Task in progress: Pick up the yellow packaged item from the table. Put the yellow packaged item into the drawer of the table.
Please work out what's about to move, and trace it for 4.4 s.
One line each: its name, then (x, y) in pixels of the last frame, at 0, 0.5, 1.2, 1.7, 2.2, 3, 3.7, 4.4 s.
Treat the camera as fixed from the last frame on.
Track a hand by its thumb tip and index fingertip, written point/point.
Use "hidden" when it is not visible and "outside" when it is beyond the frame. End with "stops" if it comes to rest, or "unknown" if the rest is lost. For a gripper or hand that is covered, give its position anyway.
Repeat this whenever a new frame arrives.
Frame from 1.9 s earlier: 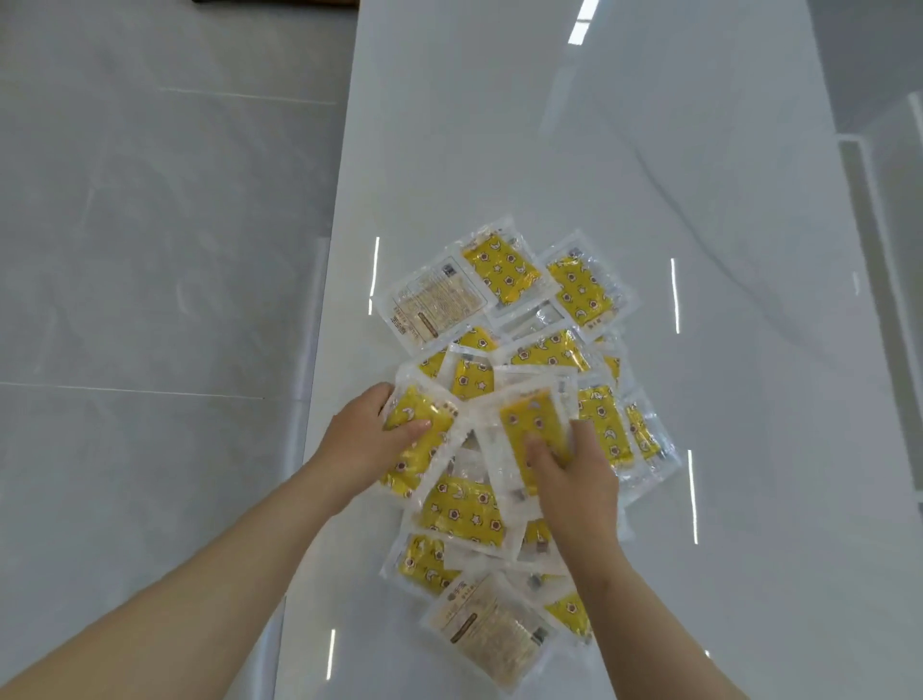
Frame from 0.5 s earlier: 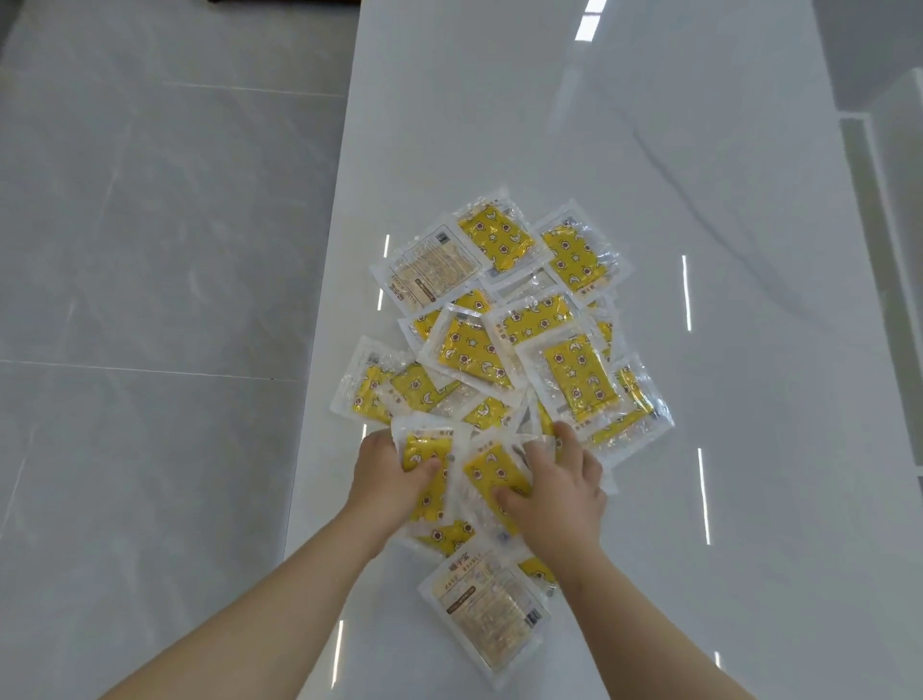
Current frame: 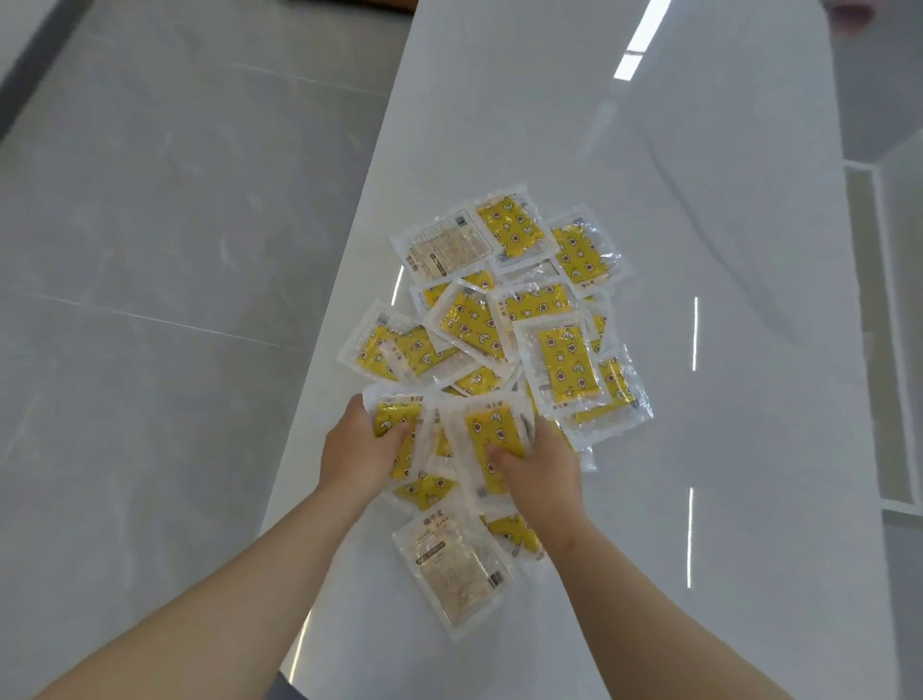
bunch of yellow packets: (397, 430) (433, 666) outside outside outside outside (874, 425) (902, 430)
bunch of yellow packets: (493, 440) (605, 526) outside outside outside outside (843, 357) (864, 340)
left hand: (407, 417)/(381, 399) (430, 534)/(435, 530) outside outside outside outside/(920, 382) (814, 420)/(791, 419) (834, 373)/(784, 391)
right hand: (491, 443)/(504, 439) (599, 515)/(595, 473) outside outside outside outside (818, 360)/(808, 358) (834, 337)/(819, 338)

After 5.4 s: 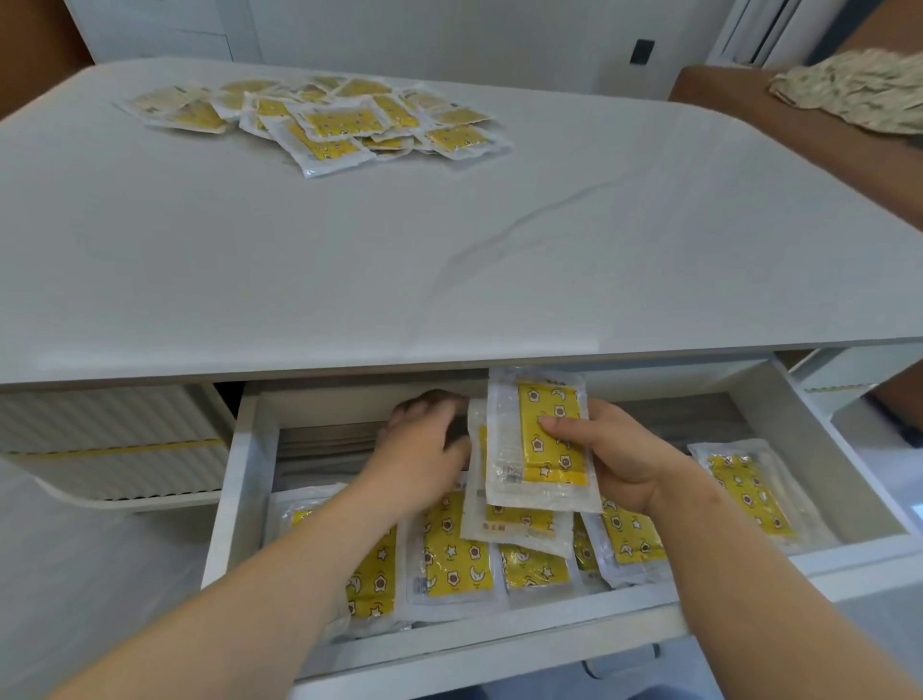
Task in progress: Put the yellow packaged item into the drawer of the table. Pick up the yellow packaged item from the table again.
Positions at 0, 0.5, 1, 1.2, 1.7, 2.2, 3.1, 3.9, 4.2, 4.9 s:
bunch of yellow packets: (539, 445) (558, 440) (588, 523) (590, 526) (550, 573) stops
left hand: (473, 433)/(476, 396) (503, 456)/(501, 402) (492, 468)/(496, 455) (510, 503)/(514, 437) (504, 470)/(528, 444) (701, 23)/(693, 35) unknown
right hand: (534, 423)/(519, 413) (560, 399)/(549, 405) (592, 485)/(574, 462) (571, 521)/(564, 452) (556, 455)/(558, 418) (884, 47)/(812, 95) unknown

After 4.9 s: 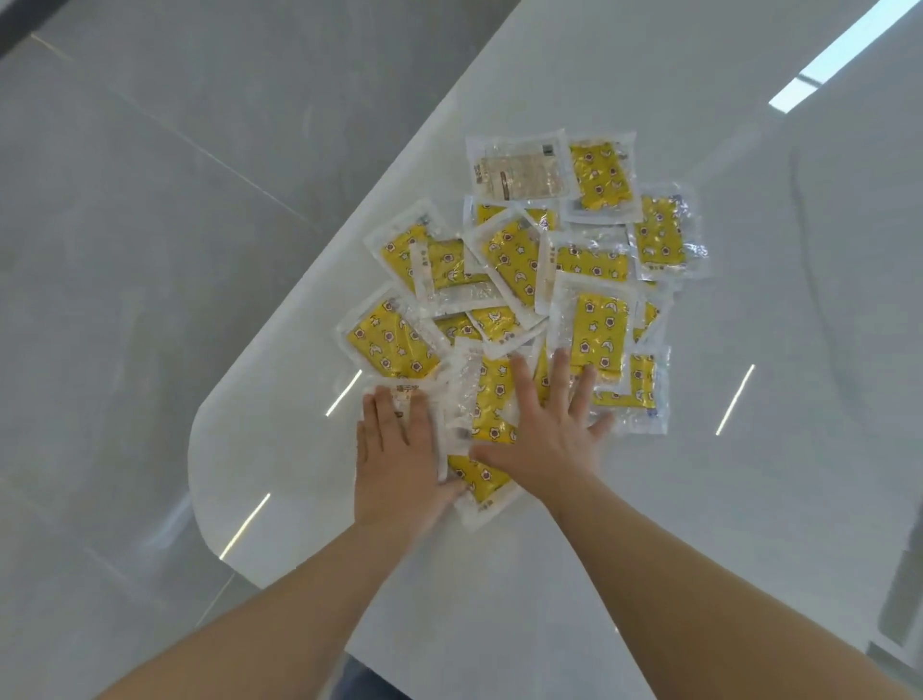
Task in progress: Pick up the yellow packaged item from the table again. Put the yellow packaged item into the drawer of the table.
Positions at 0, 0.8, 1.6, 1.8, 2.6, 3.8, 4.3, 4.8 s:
stack of yellow packets: (487, 401) (502, 453) (516, 470) (534, 441) (579, 448) (585, 524) outside outside
stack of yellow packets: (594, 346) (599, 403) (627, 482) (630, 465) (633, 454) (707, 493) outside outside
left hand: (463, 461)/(407, 380) (510, 445)/(465, 443) (526, 459)/(508, 440) (543, 433)/(533, 400) (591, 430)/(559, 423) (588, 499)/(558, 465) outside outside
right hand: (469, 441)/(518, 346) (583, 444)/(581, 420) (609, 496)/(617, 448) (633, 455)/(692, 408) (611, 464)/(670, 415) (727, 513)/(720, 497) outside outside

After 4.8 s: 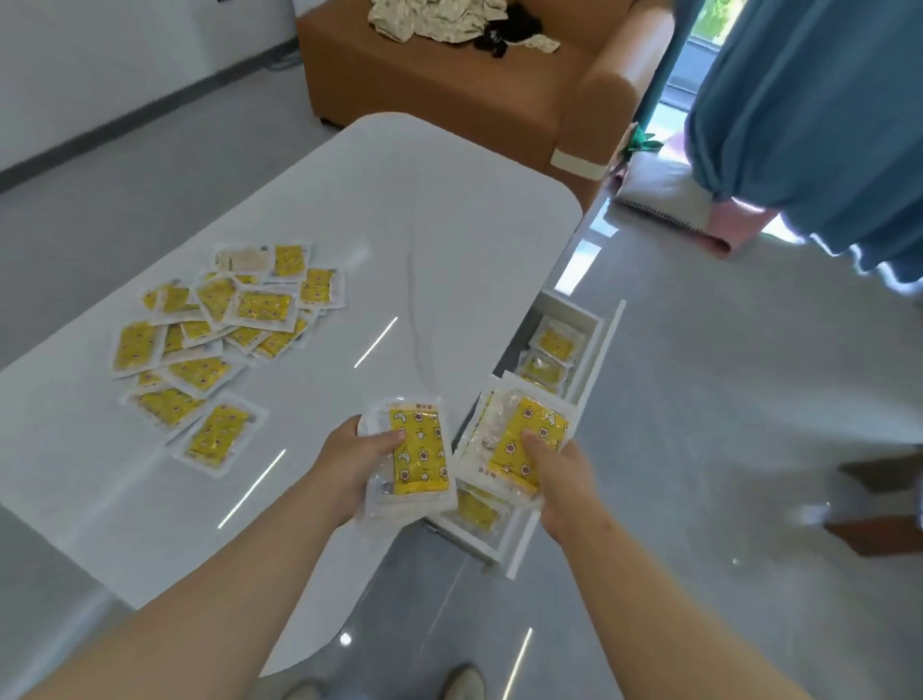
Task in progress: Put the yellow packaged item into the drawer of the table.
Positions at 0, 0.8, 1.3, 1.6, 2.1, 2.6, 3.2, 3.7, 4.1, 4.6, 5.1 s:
stack of yellow packets: (412, 455) (503, 370) (515, 406) (529, 400) (535, 379) (531, 397) stops
stack of yellow packets: (522, 440) (565, 341) (565, 341) (558, 335) (566, 331) (571, 327) (567, 320) (577, 309) (575, 320) (562, 332) (560, 325)
left hand: (404, 434)/(398, 425) (491, 355)/(469, 331) (502, 396)/(482, 390) (519, 390)/(498, 386) (523, 370)/(509, 372) (520, 368)/(516, 374) (550, 329)/(539, 329) (538, 350)/(533, 350) (539, 347)/(523, 334) (537, 334)/(533, 330) (542, 359)/(522, 333)
right hand: (522, 429)/(525, 426) (563, 334)/(565, 338) (562, 336)/(561, 335) (555, 331)/(555, 328) (564, 325)/(561, 325) (568, 319)/(567, 320) (568, 312)/(561, 320) (572, 305)/(569, 301) (569, 317)/(564, 315) (562, 321)/(558, 327) (575, 336)/(551, 320)

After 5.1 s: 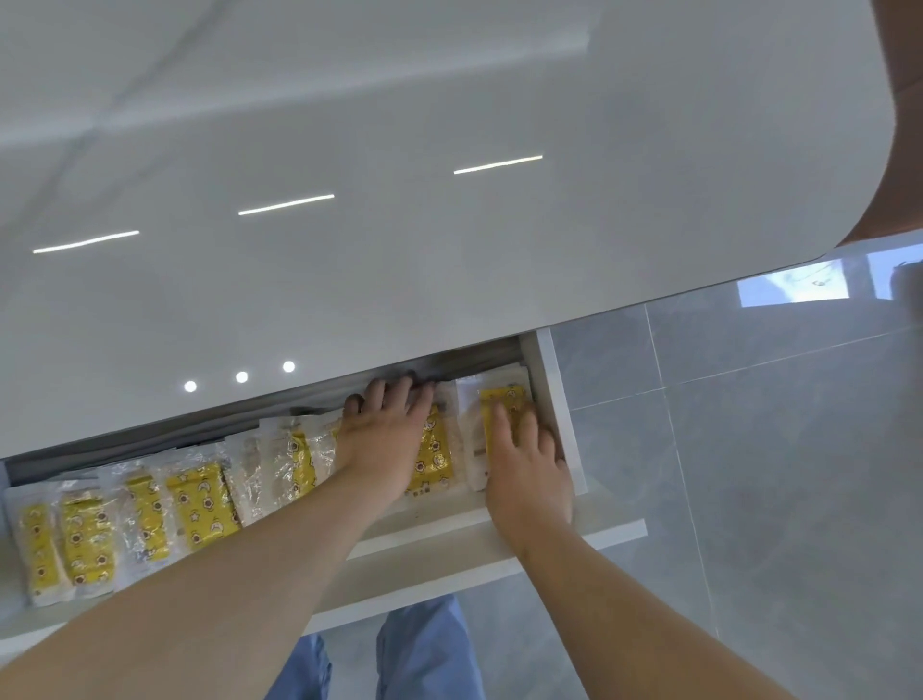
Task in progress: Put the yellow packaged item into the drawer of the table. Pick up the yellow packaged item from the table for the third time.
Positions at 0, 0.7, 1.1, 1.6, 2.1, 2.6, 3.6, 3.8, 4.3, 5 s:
left hand: (403, 436)/(427, 363) (160, 469)/(214, 410) unknown
right hand: (495, 465)/(499, 392) (300, 508)/(362, 429) unknown

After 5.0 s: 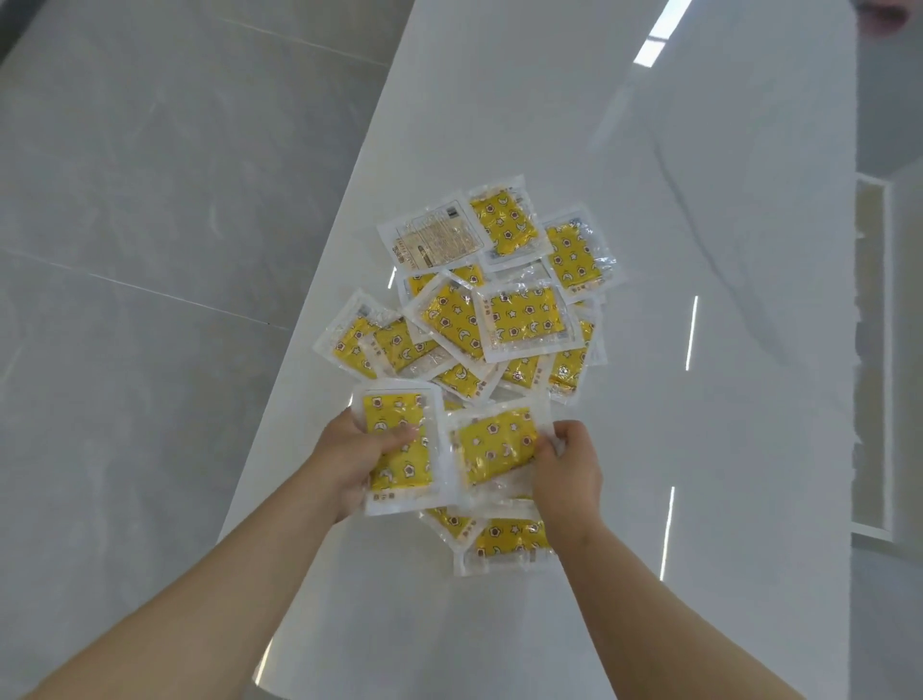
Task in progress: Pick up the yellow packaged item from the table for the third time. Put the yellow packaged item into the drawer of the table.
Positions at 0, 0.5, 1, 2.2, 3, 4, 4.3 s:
handful of yellow packets: (399, 445) (416, 466) (699, 533) outside outside (834, 439) (821, 444)
handful of yellow packets: (496, 446) (541, 463) (855, 527) outside outside (855, 378) (860, 367)
left hand: (419, 435)/(401, 411) (437, 451)/(430, 444) (730, 524)/(740, 524) outside (922, 393)/outside (817, 442)/(811, 434) (797, 447)/(771, 427)
right hand: (553, 437)/(542, 430) (587, 483)/(581, 462) (880, 580)/(884, 539) outside outside (871, 358)/(845, 349) (872, 347)/(853, 338)

